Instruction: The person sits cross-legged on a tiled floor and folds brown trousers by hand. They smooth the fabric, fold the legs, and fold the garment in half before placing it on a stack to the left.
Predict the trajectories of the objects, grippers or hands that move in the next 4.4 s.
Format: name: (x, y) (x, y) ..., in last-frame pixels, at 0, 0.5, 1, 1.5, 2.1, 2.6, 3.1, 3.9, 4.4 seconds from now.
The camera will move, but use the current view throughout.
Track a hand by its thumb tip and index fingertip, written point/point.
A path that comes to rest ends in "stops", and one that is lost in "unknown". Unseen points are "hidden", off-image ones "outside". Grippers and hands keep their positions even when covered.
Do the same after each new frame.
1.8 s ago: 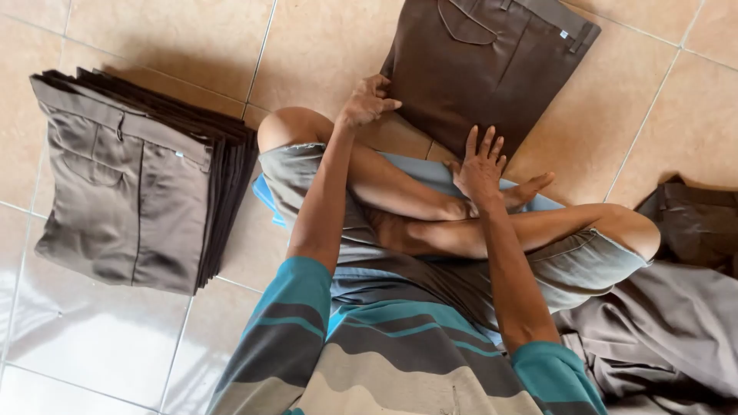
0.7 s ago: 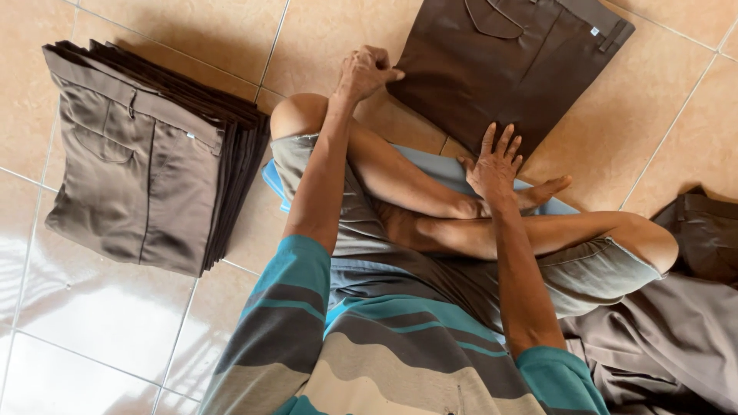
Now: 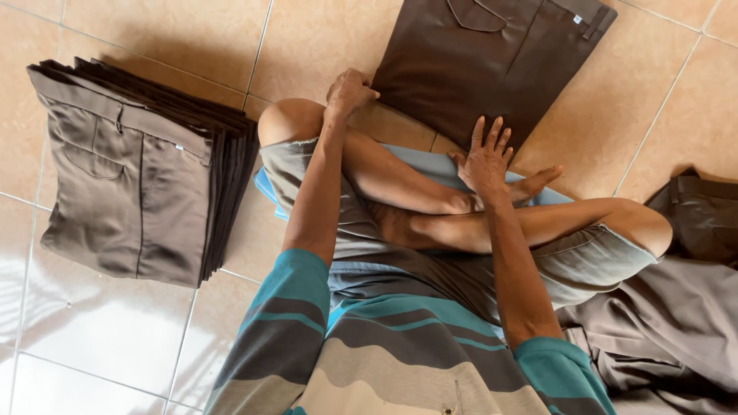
brown trousers: (487, 60) (488, 62) (487, 59) (458, 50) (452, 39) (458, 36) (462, 58) (462, 69) (457, 73)
left hand: (376, 96)/(357, 92) (372, 83)/(366, 84) (377, 76)/(369, 87) (347, 43)/(324, 34) (360, 79)/(356, 62) (431, 91)/(412, 42) (419, 104)/(408, 50) (403, 90)/(388, 47) (403, 92)/(388, 49)
right hand: (450, 150)/(484, 118) (448, 151)/(483, 117) (498, 127)/(525, 121) (455, 143)/(462, 157) (511, 110)/(530, 98) (530, 88)/(537, 96) (506, 119)/(537, 107) (518, 109)/(524, 115) (518, 111)/(523, 117)

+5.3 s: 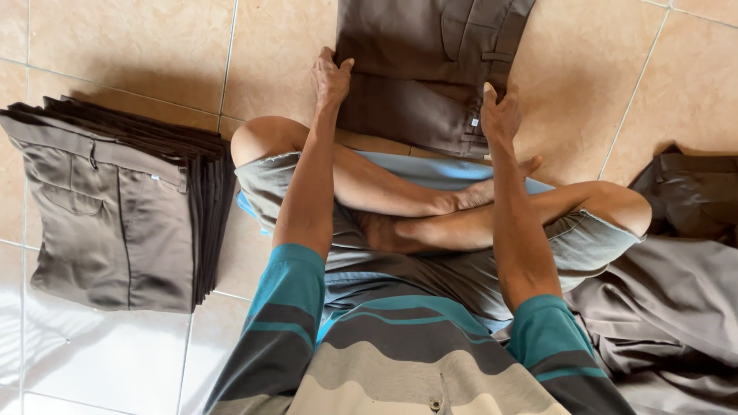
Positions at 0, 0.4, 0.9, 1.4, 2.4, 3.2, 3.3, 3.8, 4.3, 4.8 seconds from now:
brown trousers: (424, 67) (421, 58) (234, 79) (7, 272) (122, 229) (103, 228) stops
left hand: (350, 59)/(336, 59) (341, 50)/(330, 38) (130, 104)/(123, 122) outside (137, 287)/(136, 296) (339, 109)/(276, 74) (429, 104)/(377, 47) outside (642, 291)/(659, 236) (657, 282)/(666, 274)
right hand: (491, 84)/(508, 82) (492, 60)/(503, 66) outside/(357, 6) (12, 127)/(34, 116) (155, 155)/(143, 136) (481, 75)/(507, 41) (567, 106)/(605, 82) outside (573, 300)/(651, 320) (610, 297)/(706, 336)

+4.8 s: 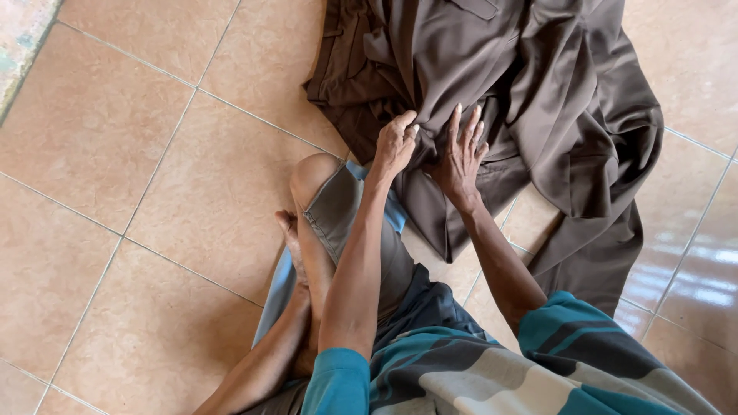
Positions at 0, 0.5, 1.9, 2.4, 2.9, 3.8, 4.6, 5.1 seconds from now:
brown trousers: (455, 92) (432, 74) (200, 273) (166, 294) (190, 293) (174, 320) (182, 325) (210, 300)
left hand: (418, 124)/(416, 110) (367, 90)/(360, 72) (207, 319)/(207, 342) (152, 333)/(130, 333) (202, 335)/(196, 352) (155, 390)/(117, 413) (201, 299)/(172, 304) (245, 311)/(229, 299)
right hand: (422, 171)/(460, 107) (392, 106)/(395, 52) (256, 292)/(196, 268) (160, 283)/(137, 270) (275, 267)/(236, 235) (227, 399)/(223, 365) (254, 349)/(266, 322) (228, 231)/(229, 217)

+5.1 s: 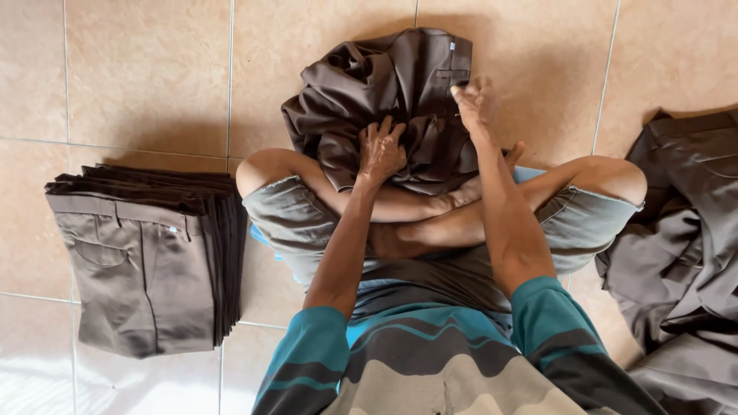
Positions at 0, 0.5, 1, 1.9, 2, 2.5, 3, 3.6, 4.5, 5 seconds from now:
brown trousers: (383, 104) (365, 106) (357, 110) (374, 109) (374, 109) (367, 111) (364, 112) (355, 113) (396, 76) (410, 63)
left hand: (396, 148)/(402, 126) (423, 141)/(397, 91) (428, 173)/(424, 123) (280, 64)/(291, 74) (278, 64)/(290, 69) (420, 122)/(418, 103) (420, 130)/(434, 119) (433, 167)/(436, 140) (333, 9)/(334, 20) (255, 101)/(245, 102)
right hand: (453, 89)/(473, 85) (448, 127)/(454, 108) (447, 165)/(438, 156) (442, 153)/(453, 124) (444, 137)/(450, 125) (457, 157)/(453, 145) (450, 151)/(443, 140) (449, 144)/(444, 138) (387, 141)/(372, 129) (404, 154)/(407, 124)

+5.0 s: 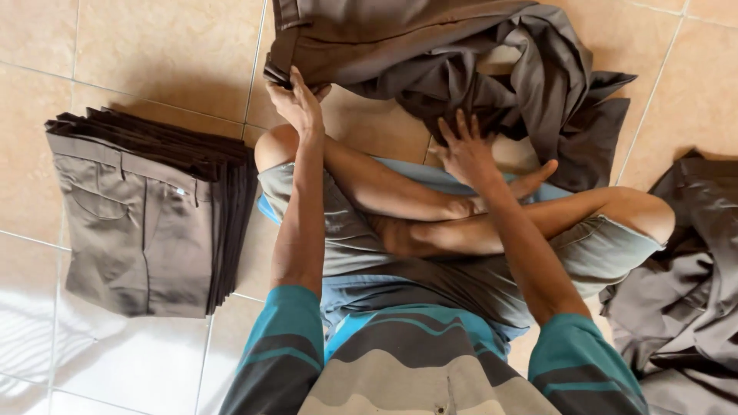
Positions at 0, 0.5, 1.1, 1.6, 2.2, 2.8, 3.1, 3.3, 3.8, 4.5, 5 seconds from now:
brown trousers: (461, 55) (462, 55) (471, 64) (457, 65) (440, 79) (446, 88) (445, 86) (439, 86) (441, 77) (437, 76) (420, 66)
left hand: (292, 68)/(280, 67) (286, 69)/(277, 66) (273, 72)/(268, 75) (251, 66)/(248, 71) (254, 73)/(251, 70) (246, 72)/(241, 73) (248, 73)/(248, 76) (246, 73)/(243, 77) (244, 74)/(245, 78) (446, 129)/(447, 73) (323, 32)/(352, 14)
right hand: (433, 149)/(441, 118) (490, 114)/(511, 100) (594, 35)/(640, 27) (600, 96)/(647, 55) (482, 88)/(494, 82) (402, 159)/(404, 134) (456, 145)/(448, 146) (479, 140)/(454, 111) (477, 133)/(468, 131) (477, 106)/(468, 110) (468, 108)/(485, 110)

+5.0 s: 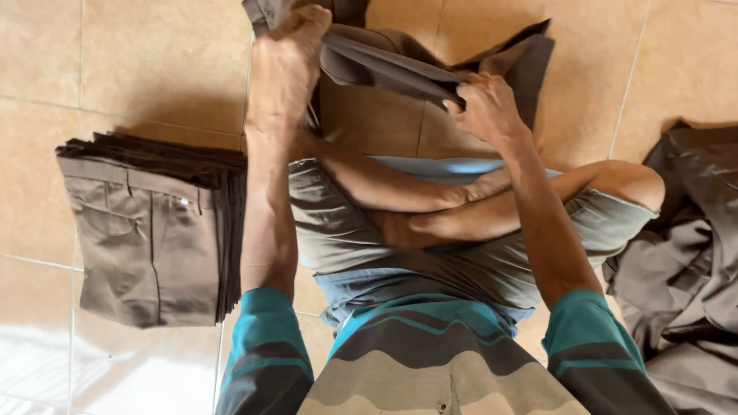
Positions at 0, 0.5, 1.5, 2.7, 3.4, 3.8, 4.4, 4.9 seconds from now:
brown trousers: (398, 63) (394, 43) (391, 76) (377, 75) (343, 65) (352, 74) stops
left hand: (303, 37)/(327, 18) outside/(260, 21) (342, 119)/(331, 98) (396, 118)/(380, 80) (321, 94)/(307, 82) (345, 99)/(334, 90) (336, 95)/(328, 79) (420, 105)/(419, 101)
right hand: (450, 101)/(466, 101) (533, 58)/(532, 32) (525, 120)/(548, 110) (423, 132)/(440, 103) (459, 113)/(464, 83) (474, 122)/(479, 98) (466, 125)/(477, 99) (464, 101)/(446, 102)

